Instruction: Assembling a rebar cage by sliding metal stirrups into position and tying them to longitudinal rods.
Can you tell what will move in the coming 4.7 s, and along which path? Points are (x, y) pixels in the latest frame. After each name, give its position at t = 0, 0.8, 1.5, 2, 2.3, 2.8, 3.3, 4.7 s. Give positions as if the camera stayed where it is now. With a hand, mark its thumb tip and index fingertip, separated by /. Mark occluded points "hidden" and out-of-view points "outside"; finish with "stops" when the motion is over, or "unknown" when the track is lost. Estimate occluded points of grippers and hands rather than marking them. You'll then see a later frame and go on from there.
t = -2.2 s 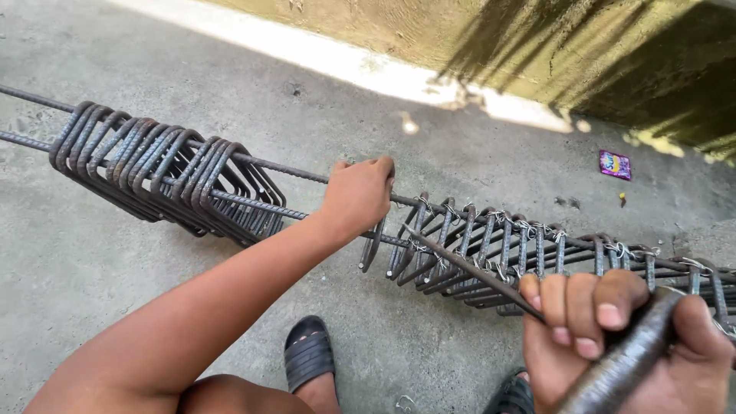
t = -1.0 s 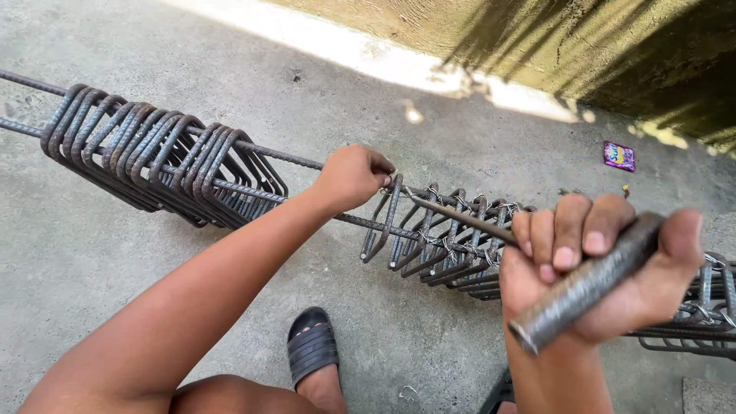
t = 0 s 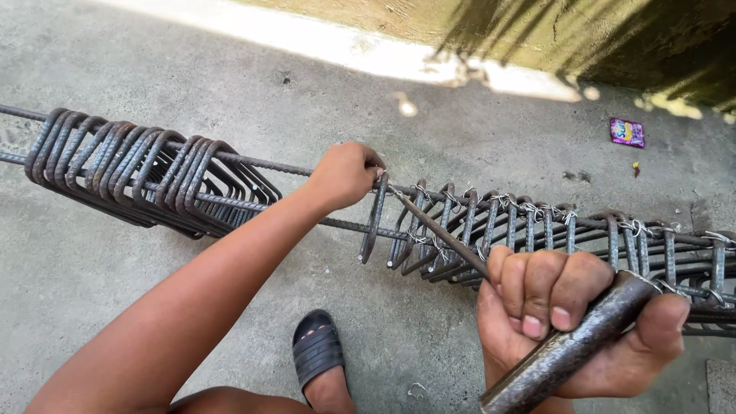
T-handled metal tying hook: (481, 268) (506, 247) (482, 250) (454, 259) (442, 270) (422, 288) (427, 294) (489, 174)
thin tie wire: (385, 183) (385, 181) (394, 187) (397, 181) (395, 188) (397, 189) (395, 195) (394, 166)
right hand: (682, 313)/(572, 335) (703, 259)/(600, 291) (642, 275)/(562, 311) (561, 339)/(495, 354) (533, 366)/(468, 377) (398, 376)/(427, 389) (449, 400)/(442, 405) (644, 142)/(584, 192)

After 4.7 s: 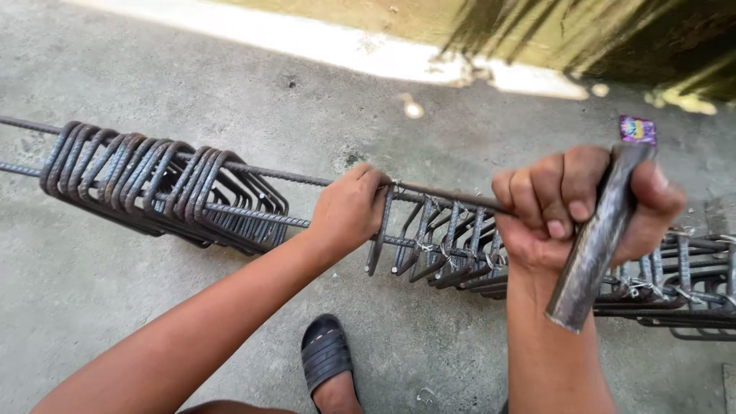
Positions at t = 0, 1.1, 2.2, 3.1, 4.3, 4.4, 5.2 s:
T-handled metal tying hook: (489, 205) (453, 290) (510, 231) (522, 204) (530, 231) (521, 229) (483, 262)
rectangular rebar stirrup: (379, 230) (379, 237) (373, 242) (382, 236) (410, 236) (401, 242) (393, 232)
thin tie wire: (396, 184) (389, 189) (388, 191) (388, 190) (415, 200) (406, 199) (395, 192)
left hand: (384, 189)/(382, 185) (379, 197)/(384, 192) (384, 184)/(391, 171) (386, 227)/(365, 234) (410, 233)/(394, 238) (408, 227)/(386, 242) (398, 215)/(379, 241)
right hand: (652, 177)/(588, 226) (490, 342)/(458, 294) (577, 261)/(534, 234) (581, 174)/(570, 183) (603, 214)/(596, 226) (594, 212)/(588, 225) (542, 277)/(532, 279)

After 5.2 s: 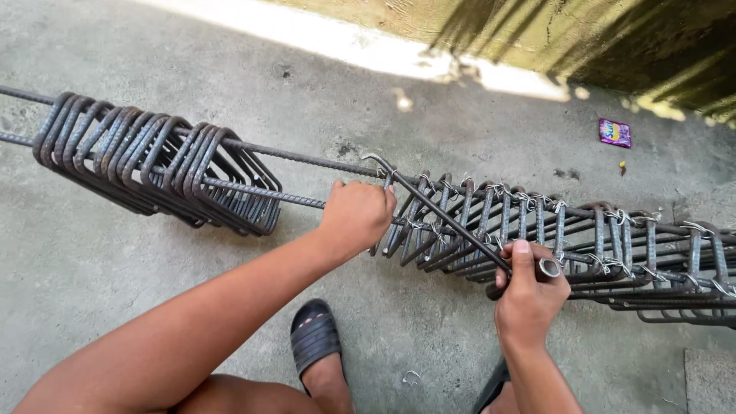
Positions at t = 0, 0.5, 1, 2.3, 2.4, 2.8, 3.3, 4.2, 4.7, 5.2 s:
T-handled metal tying hook: (469, 238) (497, 197) (495, 155) (431, 138) (428, 134) (402, 112) (340, 111) (298, 188) (359, 236) (358, 267)
thin tie wire: (388, 171) (386, 175) (389, 173) (395, 174) (393, 179) (393, 184) (393, 186) (378, 175) (400, 181) (392, 188)
left hand: (389, 194)/(371, 220) (388, 196)/(370, 221) (391, 196)/(372, 218) (394, 197)/(374, 218) (393, 198)/(374, 221) (393, 200)/(376, 220) (389, 205)/(377, 219) (359, 376)/(352, 360) unknown
right hand: (523, 250)/(513, 253) (551, 176)/(545, 189) (549, 113)/(543, 128) (459, 69)/(456, 85) (448, 56)/(449, 76) (395, 28)/(395, 49) (262, 30)/(282, 53) (176, 226)/(179, 204) (300, 321)/(281, 306) (332, 327)/(322, 313)

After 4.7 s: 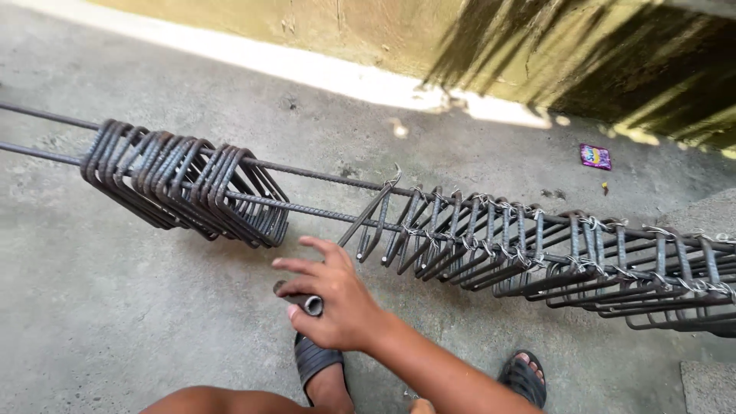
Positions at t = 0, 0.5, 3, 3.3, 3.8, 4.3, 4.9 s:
T-handled metal tying hook: (351, 231) (351, 261) (458, 161) (466, 206) (733, 155) (536, 215) (499, 210)
right hand: (299, 310)/(281, 297) (329, 318)/(320, 306) (509, 135)/(509, 129) (525, 213)/(514, 214) outside (612, 235)/(594, 215) (571, 249)/(545, 221)

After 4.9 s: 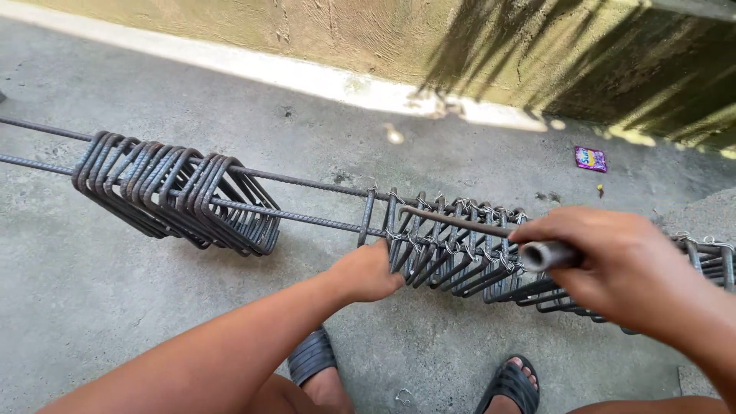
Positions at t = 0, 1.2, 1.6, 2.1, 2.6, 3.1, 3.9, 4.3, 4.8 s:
T-handled metal tying hook: (477, 227) (478, 232) (500, 271) (269, 245) (339, 263) (342, 268) (295, 286) (320, 275) (295, 281)
left hand: (395, 276)/(378, 260) (396, 242)/(380, 240) (455, 303)/(438, 321) (288, 281)/(303, 292) (345, 298)/(353, 314) (343, 301)/(353, 317) (325, 313)/(345, 321) (338, 309)/(354, 319) (324, 305)/(343, 314)
right hand: (548, 268)/(522, 239) (555, 269)/(532, 243) (587, 269)/(576, 209) (655, 266)/(632, 240) (649, 275)/(631, 254) (654, 280)/(636, 257) (657, 278)/(641, 255) (667, 276)/(649, 252) (672, 274)/(652, 250)

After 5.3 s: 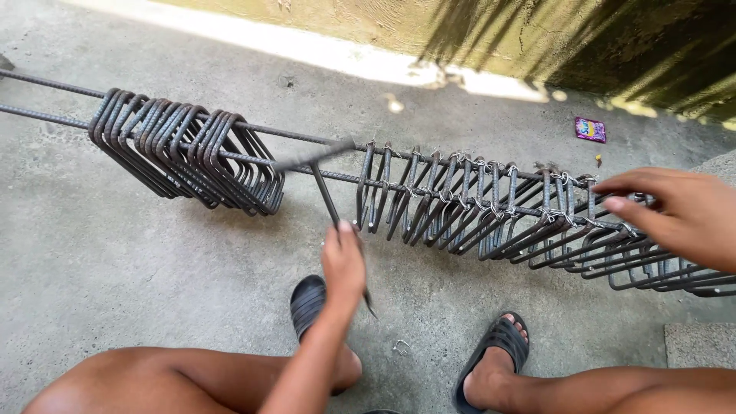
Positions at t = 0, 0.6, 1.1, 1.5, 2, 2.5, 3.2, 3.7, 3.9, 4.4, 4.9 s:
T-handled metal tying hook: (328, 198) (323, 74) (323, 79) (360, 76) (411, 138) (398, 146) (398, 148) (406, 145) (407, 143) (415, 143) (402, 147)
left hand: (345, 218)/(362, 225) (309, 103)/(309, 108) (310, 107)/(317, 123) (387, 119)/(390, 111) (359, 151)/(339, 134) (369, 157)/(338, 149) stops
right hand: (613, 202)/(603, 191) (394, 168)/(389, 160) (401, 140)/(396, 138) (404, 166)/(401, 154) (439, 191)/(432, 203) (422, 197)/(418, 212) (418, 200)/(413, 217) stops

